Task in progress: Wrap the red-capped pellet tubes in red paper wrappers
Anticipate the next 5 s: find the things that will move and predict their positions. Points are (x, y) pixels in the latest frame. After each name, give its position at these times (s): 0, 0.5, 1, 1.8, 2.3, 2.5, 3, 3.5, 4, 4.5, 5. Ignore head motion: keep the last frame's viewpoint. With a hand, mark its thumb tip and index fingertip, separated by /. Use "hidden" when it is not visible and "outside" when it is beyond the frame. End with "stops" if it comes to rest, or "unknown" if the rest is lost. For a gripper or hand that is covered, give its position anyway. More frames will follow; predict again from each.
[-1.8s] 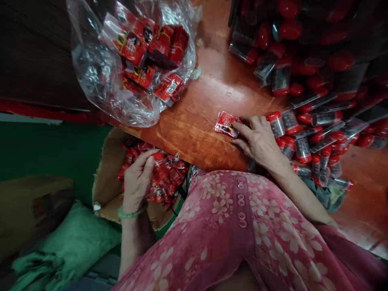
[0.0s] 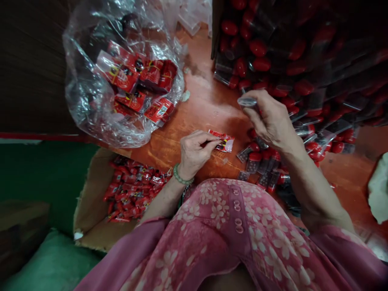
red-capped pellet tube: (247, 101) (259, 150) (261, 146) (239, 150) (243, 151) (244, 155) (241, 157) (240, 160) (239, 159) (239, 159) (236, 146)
red printed wrapper sleeve: (222, 143) (229, 157) (228, 157) (224, 167) (227, 165) (228, 164) (228, 168) (230, 173) (230, 170) (226, 162) (223, 132)
left hand: (221, 141)/(219, 142) (237, 160)/(233, 159) (236, 160)/(230, 158) (238, 166)/(237, 163) (239, 164)/(239, 164) (242, 166)/(242, 166) (238, 171)/(240, 164) (240, 169)/(239, 172) (241, 168)/(238, 168) (238, 168)/(234, 164) (232, 145)/(236, 143)
right hand: (243, 109)/(237, 103) (255, 157)/(257, 146) (257, 152)/(261, 136) (239, 151)/(241, 138) (240, 156)/(247, 146) (242, 160)/(246, 151) (239, 159)/(240, 149) (238, 162)/(237, 153) (236, 162)/(243, 152) (242, 160)/(247, 155) (239, 151)/(235, 141)

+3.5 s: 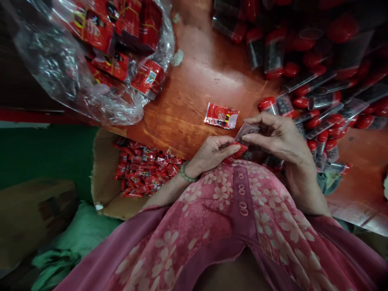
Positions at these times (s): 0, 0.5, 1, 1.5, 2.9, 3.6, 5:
red-capped pellet tube: (244, 137) (244, 136) (244, 136) (239, 119) (168, 153) hidden hidden
red printed wrapper sleeve: (232, 151) (232, 146) (228, 139) (222, 101) (166, 153) hidden hidden
red printed wrapper sleeve: (221, 116) (221, 116) (221, 116) (221, 116) (221, 116) (226, 113) (233, 127)
left hand: (243, 147)/(243, 151) (245, 146)/(241, 147) (241, 146)/(237, 142) (235, 117)/(241, 116) (181, 162)/(186, 153) (226, 129)/(234, 116) (239, 132)/(233, 132)
right hand: (242, 139)/(241, 129) (240, 139)/(248, 128) (247, 136)/(253, 131) (243, 125)/(239, 115) (215, 158)/(218, 151) (234, 126)/(230, 126) (247, 137)/(244, 124)

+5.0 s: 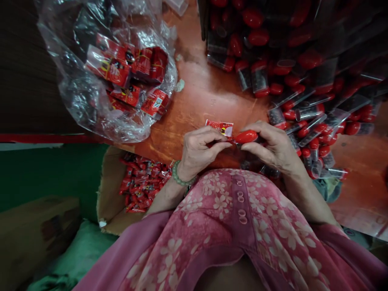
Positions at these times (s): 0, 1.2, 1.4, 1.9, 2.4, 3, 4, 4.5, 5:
red-capped pellet tube: (250, 137) (245, 130) (246, 129) (242, 132) (253, 131) (251, 142) (254, 149) stops
red printed wrapper sleeve: (227, 141) (224, 142) (223, 142) (220, 139) (223, 142) (224, 144) (223, 152) (225, 155) (227, 152)
left hand: (234, 144)/(228, 144) (229, 145)/(229, 132) (226, 145)/(223, 151) (229, 151)/(228, 139) (229, 146)/(226, 146) (231, 150)/(227, 149) (234, 157)/(230, 153) stops
right hand: (240, 148)/(237, 137) (231, 142)/(236, 129) (230, 140)/(236, 128) (227, 142)/(228, 130) (245, 139)/(238, 131) (240, 153)/(232, 141) (245, 158)/(232, 144) unknown

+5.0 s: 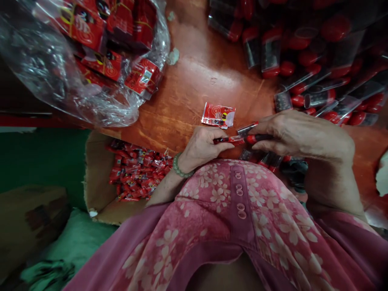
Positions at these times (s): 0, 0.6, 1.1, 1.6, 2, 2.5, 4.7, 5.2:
red-capped pellet tube: (258, 138) (257, 143) (249, 141) (250, 145) (250, 143) (245, 136) (237, 140) (235, 141)
red printed wrapper sleeve: (230, 140) (231, 143) (229, 146) (233, 144) (237, 142) (235, 135) (222, 144) (220, 145)
left hand: (234, 145)/(229, 144) (237, 148)/(233, 147) (239, 155)/(235, 150) (244, 148)/(237, 152) (248, 145)/(246, 146) (250, 140)/(246, 144) (235, 149)/(229, 148) (232, 150)/(229, 147)
right hand: (255, 144)/(250, 144) (253, 150)/(254, 150) (243, 149)/(239, 150) (239, 138)/(240, 144) (231, 128)/(246, 139) (231, 122)/(240, 133) (240, 142)/(233, 138) (236, 146)/(232, 140)

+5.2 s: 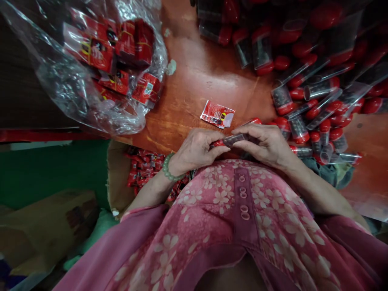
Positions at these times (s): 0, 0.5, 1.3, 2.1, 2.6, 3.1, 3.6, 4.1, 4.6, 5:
red-capped pellet tube: (232, 140) (228, 108) (220, 107) (212, 111) hidden hidden hidden hidden hidden hidden
red printed wrapper sleeve: (218, 144) (201, 95) (195, 92) (204, 109) hidden hidden hidden hidden hidden hidden
red-capped pellet tube: hidden hidden hidden hidden hidden hidden hidden (300, 126) (305, 113) (273, 104)
left hand: (230, 149)/(227, 146) (212, 119)/(211, 119) (210, 100)/(217, 102) (218, 121)/(229, 123) unknown
right hand: (232, 144)/(229, 139) (233, 105)/(233, 103) (218, 118)/(221, 110) (212, 131)/(224, 119) (232, 125)/(231, 116) (222, 125)/(217, 117) (263, 116)/(256, 108) (288, 131)/(295, 118) (293, 123)/(308, 93) (269, 107)/(275, 85)

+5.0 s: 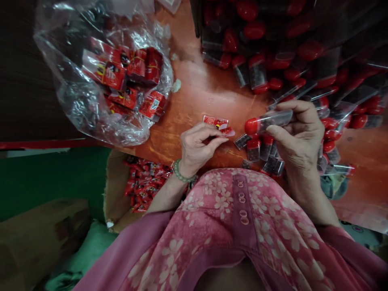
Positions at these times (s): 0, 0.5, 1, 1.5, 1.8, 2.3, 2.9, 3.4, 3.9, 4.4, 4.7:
red-capped pellet tube: (269, 122) (252, 138) (256, 140) (244, 143) (239, 142) (242, 143) (242, 145) (241, 143) (252, 119) (230, 121) (226, 121)
red printed wrapper sleeve: (222, 132) (224, 145) (225, 145) (222, 150) (220, 150) (227, 153) (229, 158) (229, 156) (230, 112) (217, 103) (210, 102)
left hand: (229, 138)/(224, 138) (231, 147)/(227, 145) (233, 151)/(228, 146) (235, 158)/(234, 150) (237, 154)/(235, 155) (243, 154)/(237, 161) (243, 152)/(235, 159) (245, 152)/(239, 157) (225, 133)/(228, 125) (224, 116)/(235, 120) (220, 115)/(229, 113)
right hand: (265, 126)/(270, 106) (251, 144)/(253, 133) (256, 147)/(257, 134) (243, 148)/(239, 141) (236, 149)/(236, 140) (238, 150)/(240, 139) (237, 150)/(239, 140) (239, 147)/(242, 134) (253, 120)/(261, 115) (227, 130)/(226, 132) (224, 129)/(224, 129)

